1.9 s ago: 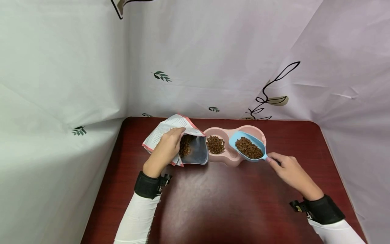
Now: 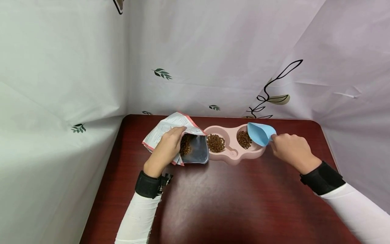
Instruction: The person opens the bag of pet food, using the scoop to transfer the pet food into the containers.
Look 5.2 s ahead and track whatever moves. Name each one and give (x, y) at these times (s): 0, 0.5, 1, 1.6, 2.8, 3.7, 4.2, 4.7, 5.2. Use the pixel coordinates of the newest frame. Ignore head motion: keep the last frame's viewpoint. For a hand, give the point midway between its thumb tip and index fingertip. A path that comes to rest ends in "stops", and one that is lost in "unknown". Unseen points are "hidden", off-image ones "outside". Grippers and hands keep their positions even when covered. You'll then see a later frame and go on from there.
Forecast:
light blue plastic scoop: (262, 134) (264, 130) (276, 128) (279, 133) (279, 136) stops
right hand: (278, 144) (282, 144) (289, 143) (281, 146) (275, 147) (293, 145) (254, 145) (216, 151) (208, 152)

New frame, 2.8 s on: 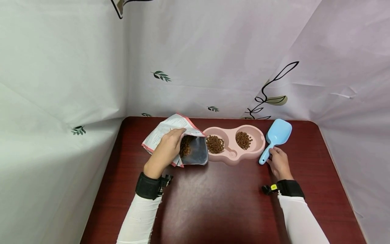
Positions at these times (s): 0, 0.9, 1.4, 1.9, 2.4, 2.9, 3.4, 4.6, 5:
left hand: (186, 133) (187, 134) (188, 135) (189, 136) (190, 137) (189, 137) (188, 140) (172, 160) (169, 159)
right hand: (274, 148) (291, 145) (252, 145) (215, 152) (207, 153) (208, 154) (210, 160) (212, 145) (199, 136)

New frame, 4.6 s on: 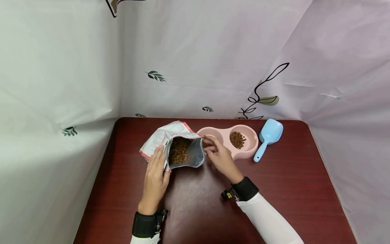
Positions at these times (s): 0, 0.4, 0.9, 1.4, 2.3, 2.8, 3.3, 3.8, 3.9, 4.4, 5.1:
red and white cat food bag: (174, 145) (173, 145) (168, 153) (168, 162) (185, 172) (196, 169) (199, 166) (198, 164) stops
left hand: (167, 160) (164, 159) (151, 159) (146, 165) (161, 157) (172, 151) (175, 147) (176, 144) (176, 141) (176, 138) (177, 137)
right hand: (207, 145) (194, 136) (188, 142) (194, 152) (214, 166) (227, 161) (229, 155) (233, 147) (233, 147) (234, 145) (235, 144)

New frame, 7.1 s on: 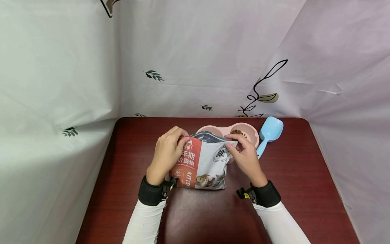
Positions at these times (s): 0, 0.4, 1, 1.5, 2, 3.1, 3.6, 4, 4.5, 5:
left hand: (189, 138) (188, 137) (188, 137) (187, 136) (188, 136) (190, 138) (196, 138) (197, 138) (198, 139) (203, 141)
right hand: (228, 141) (228, 142) (221, 139) (221, 142) (215, 139) (213, 141) (213, 142) (210, 141) (207, 142) (207, 143)

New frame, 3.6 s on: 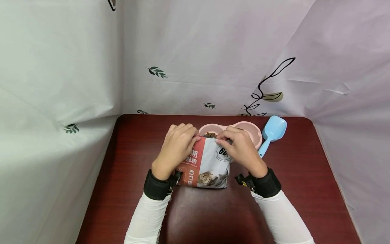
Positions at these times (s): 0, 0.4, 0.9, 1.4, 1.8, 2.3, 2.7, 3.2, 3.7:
left hand: (200, 137) (200, 137) (202, 138) (207, 140) (207, 140) (207, 142) (211, 143) (207, 146) (210, 147)

